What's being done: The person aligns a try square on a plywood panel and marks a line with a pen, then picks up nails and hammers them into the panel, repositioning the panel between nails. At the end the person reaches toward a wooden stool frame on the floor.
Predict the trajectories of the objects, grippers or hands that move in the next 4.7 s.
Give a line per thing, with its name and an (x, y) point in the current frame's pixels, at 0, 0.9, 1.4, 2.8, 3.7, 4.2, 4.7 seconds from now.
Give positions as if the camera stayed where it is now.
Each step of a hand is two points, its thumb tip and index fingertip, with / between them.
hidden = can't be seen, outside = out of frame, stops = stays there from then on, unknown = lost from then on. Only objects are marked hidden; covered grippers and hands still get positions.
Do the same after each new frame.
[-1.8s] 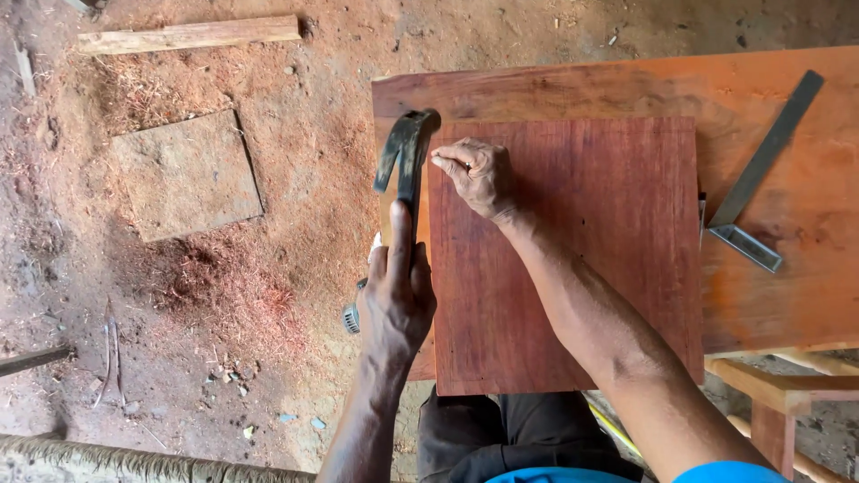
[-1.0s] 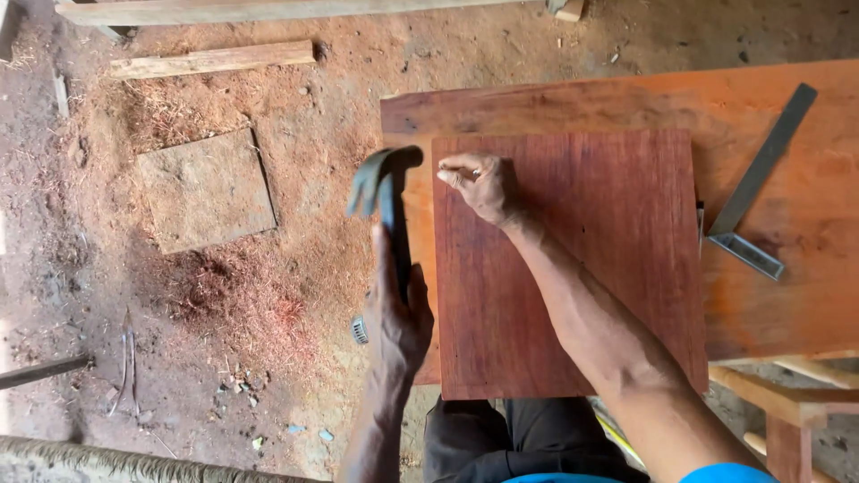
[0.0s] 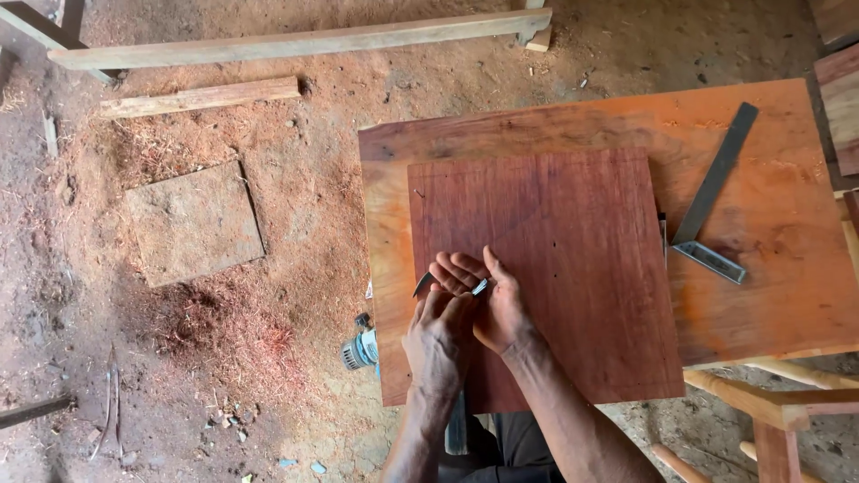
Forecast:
black claw hammer: (454, 342) (454, 342) (447, 325) (410, 321) (426, 160) (455, 107) (457, 138)
bunch of steel nails: (479, 287) (501, 197) hidden hidden hidden hidden hidden
single steel nail: hidden (472, 196) (439, 165) stops
left hand: (470, 312)/(467, 295) (469, 316)/(440, 296) (462, 364)/(441, 332) (435, 384)/(393, 338) (410, 286)/(373, 230) (420, 217)/(407, 156) (417, 222)/(413, 163)
right hand: (491, 252)/(453, 258) (471, 192)/(472, 180) (441, 160)/(441, 155) (436, 166)/(438, 163) stops

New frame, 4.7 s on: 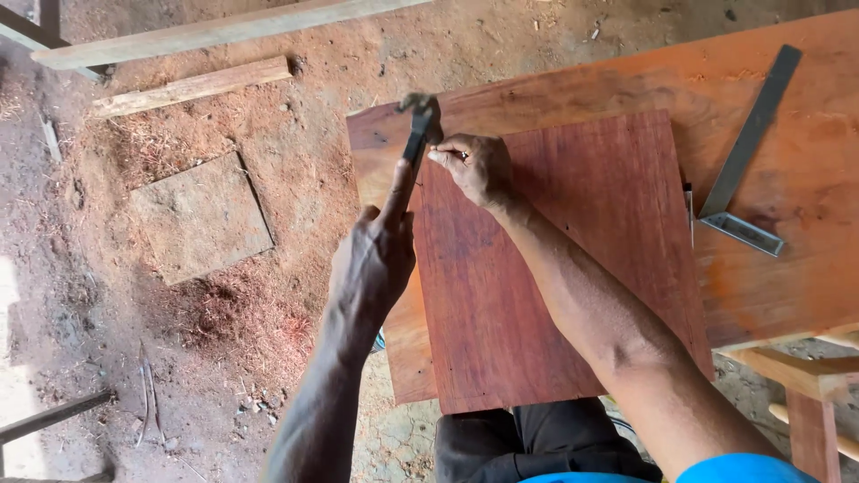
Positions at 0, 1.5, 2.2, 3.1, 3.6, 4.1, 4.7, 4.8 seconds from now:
black claw hammer: (412, 154) outside outside outside (550, 477) (465, 340) (436, 295) (436, 295)
square reddish wooden panel: (556, 258) (556, 258) (548, 255) (523, 280) (544, 303) (571, 317) stops
bunch of steel nails: hidden (602, 298) hidden hidden (635, 396) (645, 411) (602, 442) (601, 441)
single steel nail: (432, 149) (448, 133) (448, 133) (448, 133) hidden hidden hidden hidden
left hand: (406, 220)/(394, 155) (530, 411)/(498, 360) (476, 391)/(434, 364) (368, 330)/(349, 302) (438, 358)/(407, 330) (438, 322)/(409, 311) (604, 471)/(603, 455) (606, 474)/(604, 460)
right hand: (430, 156)/(434, 152) (630, 265)/(603, 254) (690, 328)/(722, 314) (563, 392)/(589, 395) (641, 363)/(626, 380) (675, 372)/(651, 368) (609, 405)/(590, 426) (608, 403)/(595, 425)

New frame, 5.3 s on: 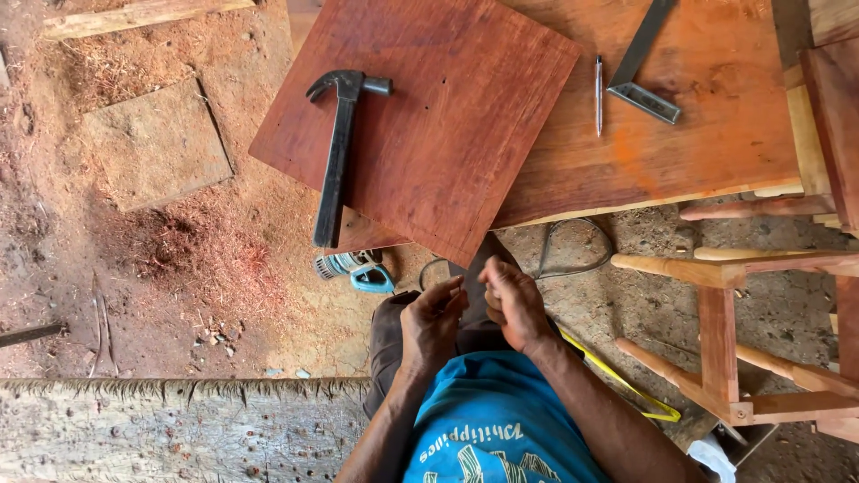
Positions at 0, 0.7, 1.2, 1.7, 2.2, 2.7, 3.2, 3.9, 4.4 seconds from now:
black claw hammer: (338, 142) (338, 142) (338, 142) (318, 89) (306, 127) (284, 262) (332, 266) (353, 255) (373, 246)
square reddish wooden panel: (419, 105) (419, 105) (403, 84) (413, 72) stops
single steel nail: hidden (461, 183) (426, 180) (400, 190) (400, 194) (397, 194) (397, 194) (402, 197) hidden
left hand: (463, 297)/(462, 284) (441, 266)/(373, 221) (441, 249)/(369, 196) (308, 175)/(297, 147) (357, 226)/(339, 209) (327, 281)/(316, 271) (359, 313)/(315, 277) (377, 303)/(353, 263) (388, 298)/(372, 259)
right hand: (497, 266)/(486, 285) (461, 181)/(463, 176) (426, 180)/(425, 179) (400, 193)/(401, 187) (401, 197)/(400, 189) stops

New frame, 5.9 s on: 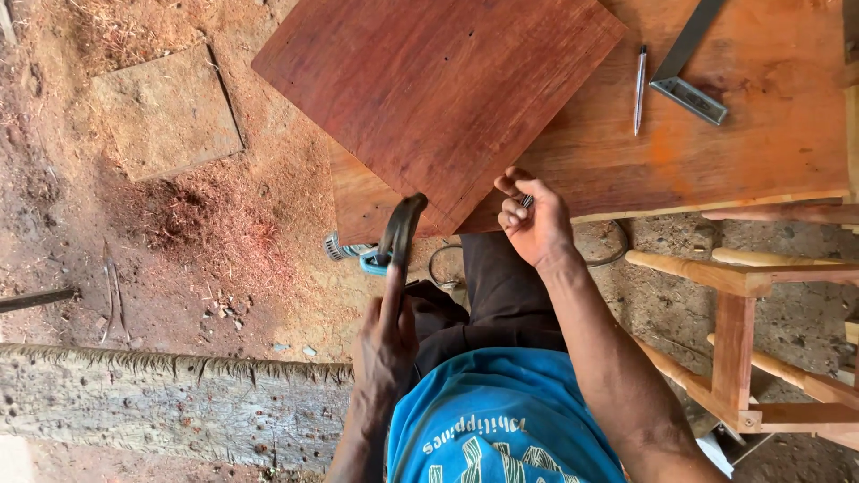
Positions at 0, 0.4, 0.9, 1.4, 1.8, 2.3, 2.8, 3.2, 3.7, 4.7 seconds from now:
black claw hammer: (397, 262) (424, 257) (468, 256) (428, 233) (396, 249) (359, 266) (365, 266) (370, 265) (450, 255) (450, 264)
bunch of steel nails: (525, 203) (485, 280) (481, 290) hidden hidden hidden hidden hidden hidden hidden
single steel nail: hidden hidden hidden (465, 272) (474, 206) (460, 202) (460, 199) (460, 199) hidden hidden
left hand: (408, 306)/(392, 265) (453, 302)/(424, 283) (476, 299)/(451, 269) (461, 285)/(441, 283) (431, 299)/(412, 299) (400, 311)/(380, 311) (405, 313)/(385, 310) (400, 316)/(373, 289) (422, 318)/(439, 263) (421, 331)/(441, 277)
right hand: (521, 182)/(512, 177) (506, 235)/(472, 246) (491, 258)/(454, 254) (475, 281)/(462, 278) (482, 211)/(476, 206) (467, 206)/(464, 195) (468, 203)/(463, 193) (466, 203)/(463, 193) (500, 249)/(466, 204) (482, 229)/(468, 213)

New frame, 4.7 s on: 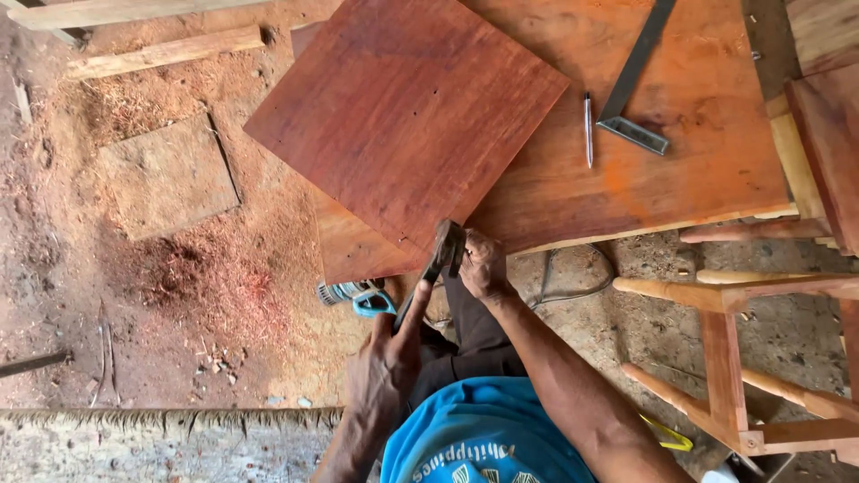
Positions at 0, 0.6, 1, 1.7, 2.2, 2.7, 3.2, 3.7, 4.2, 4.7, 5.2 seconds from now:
black claw hammer: (429, 275) (350, 292) (323, 324) (265, 206) (298, 190) (346, 250) (389, 174) (375, 186) (375, 186) (377, 175) (280, 259)
square reddish wooden panel: (409, 111) (409, 111) (409, 111) (409, 111) (447, 124) (442, 101) stops
bunch of steel nails: hidden (489, 245) hidden hidden hidden hidden (485, 275) (469, 267) (442, 237) (414, 206) hidden
single steel nail: hidden (438, 227) (442, 230) (587, 137) stops
single steel nail: hidden hidden hidden hidden hidden hidden hidden hidden (407, 261) (369, 207) (364, 214)
left hand: (406, 342)/(421, 287) (379, 337)/(340, 301) (366, 348)/(339, 330) (306, 230)/(289, 227) (321, 216)/(308, 214) (376, 279)/(365, 276) (384, 212)/(379, 194) (456, 283)/(455, 274) (419, 279)/(417, 273) (382, 214)/(360, 197) (304, 309)/(284, 259)
right hand: (459, 242)/(446, 228) (463, 231)/(460, 216) (443, 233)/(444, 224) (538, 239)/(564, 213) (518, 257)/(542, 216) (593, 189)/(590, 201) (518, 237)/(474, 237) (485, 234)/(451, 242) (421, 261)/(418, 257) (383, 212)/(383, 206) (379, 215)/(380, 209)

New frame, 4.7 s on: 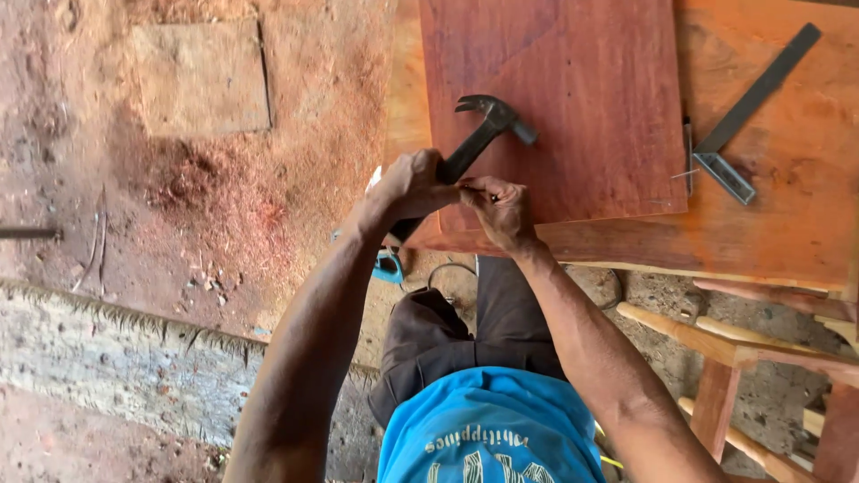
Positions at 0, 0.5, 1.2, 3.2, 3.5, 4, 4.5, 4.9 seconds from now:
black claw hammer: (463, 157) (370, 213) (339, 261) (508, 284) (460, 253) (424, 272) (547, 278) (540, 270)
bunch of steel nails: (493, 199) hidden hidden hidden hidden (574, 263) (557, 316) (554, 312)
single steel nail: (460, 186) (454, 193) (451, 194) hidden hidden (477, 219) stops
left hand: (457, 197)/(439, 174) (385, 270)/(369, 214) (358, 298)/(325, 251) (480, 320)/(478, 272) (452, 316)/(453, 265) (442, 326)/(404, 281) (543, 321)/(525, 298) (544, 322)/(521, 302)
right hand: (461, 195)/(460, 189) (455, 197)/(456, 191) (451, 199)/(454, 193) (541, 250)/(542, 244) (487, 229)/(492, 226) (584, 237)/(575, 233) (594, 281)/(538, 276) (588, 280)/(528, 273)

